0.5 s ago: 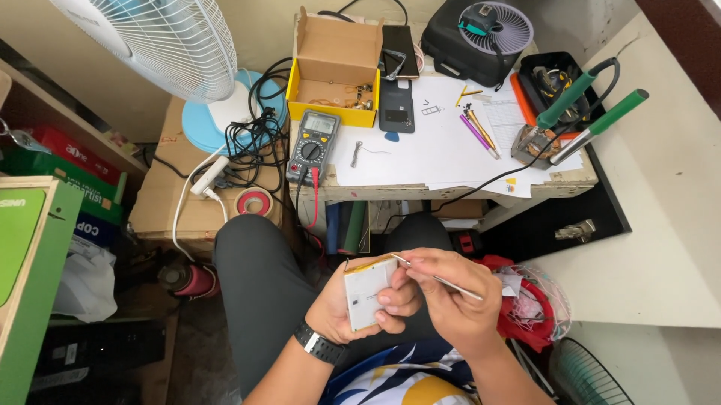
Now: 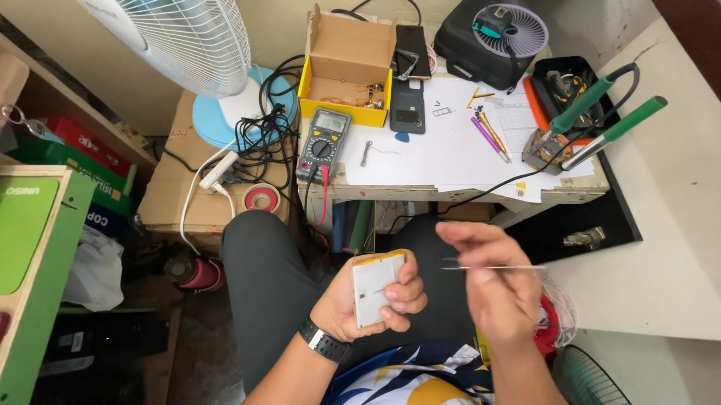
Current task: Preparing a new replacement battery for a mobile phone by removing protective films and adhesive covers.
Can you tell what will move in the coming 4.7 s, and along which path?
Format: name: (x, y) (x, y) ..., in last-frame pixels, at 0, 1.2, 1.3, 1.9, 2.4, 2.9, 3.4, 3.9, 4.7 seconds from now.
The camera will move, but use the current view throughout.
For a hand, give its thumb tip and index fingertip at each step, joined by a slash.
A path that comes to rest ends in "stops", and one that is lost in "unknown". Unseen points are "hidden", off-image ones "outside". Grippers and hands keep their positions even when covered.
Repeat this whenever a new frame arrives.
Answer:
white phone battery with yellow-taped edge: (375, 289) (396, 297) (396, 296) (400, 311) (397, 315) (398, 322) (415, 308) (414, 252) (402, 258)
metal tweezers: (493, 268) hidden hidden (445, 277) (450, 283) (453, 288) hidden hidden (415, 296)
left hand: (395, 270)/(399, 279) (419, 283)/(421, 292) (422, 277)/(421, 288) (432, 289)/(431, 315) (437, 291)/(426, 315) (439, 299)/(426, 321) (429, 270)/(415, 297) (417, 251)/(414, 245) (400, 236)/(390, 243)
right hand: (478, 266)/(461, 261) (426, 259)/(416, 261) (418, 279)/(414, 261) (414, 280)/(416, 298) (421, 290)/(416, 299) (422, 297)/(419, 307) (456, 247)/(449, 250) (441, 254)/(448, 235) (429, 264)/(417, 241)

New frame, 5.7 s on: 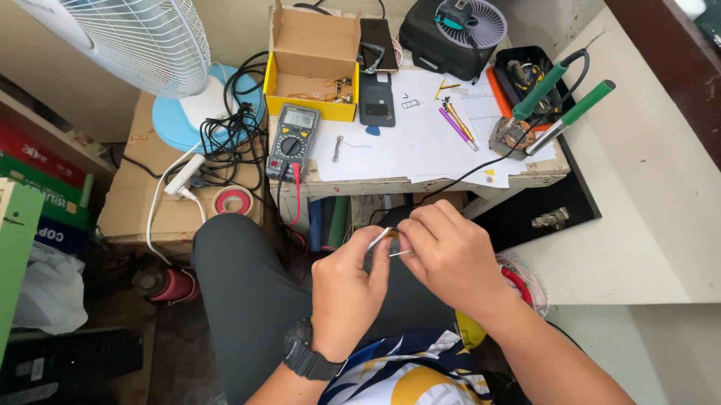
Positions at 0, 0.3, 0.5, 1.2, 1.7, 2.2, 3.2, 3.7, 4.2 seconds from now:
white phone battery with yellow-taped edge: (381, 244) (378, 246) (378, 249) (383, 253) (386, 259) (389, 263) stops
metal tweezers: (403, 253) (403, 250) (401, 254) (405, 248) (409, 253) (418, 248) (418, 252) (414, 248) (412, 254)
left hand: (385, 243)/(385, 235) (380, 243)/(379, 237) (383, 245)/(382, 239) (385, 251)/(387, 243) (388, 256)/(390, 252) (387, 257)/(391, 254) stops
right hand: (407, 228)/(408, 230) (404, 229)/(401, 231) (396, 233)/(398, 233) (401, 236)/(398, 234) (400, 243)/(400, 244) (409, 250)/(395, 246) (411, 259)/(400, 263) (407, 254)/(400, 255) (414, 256)/(397, 255)

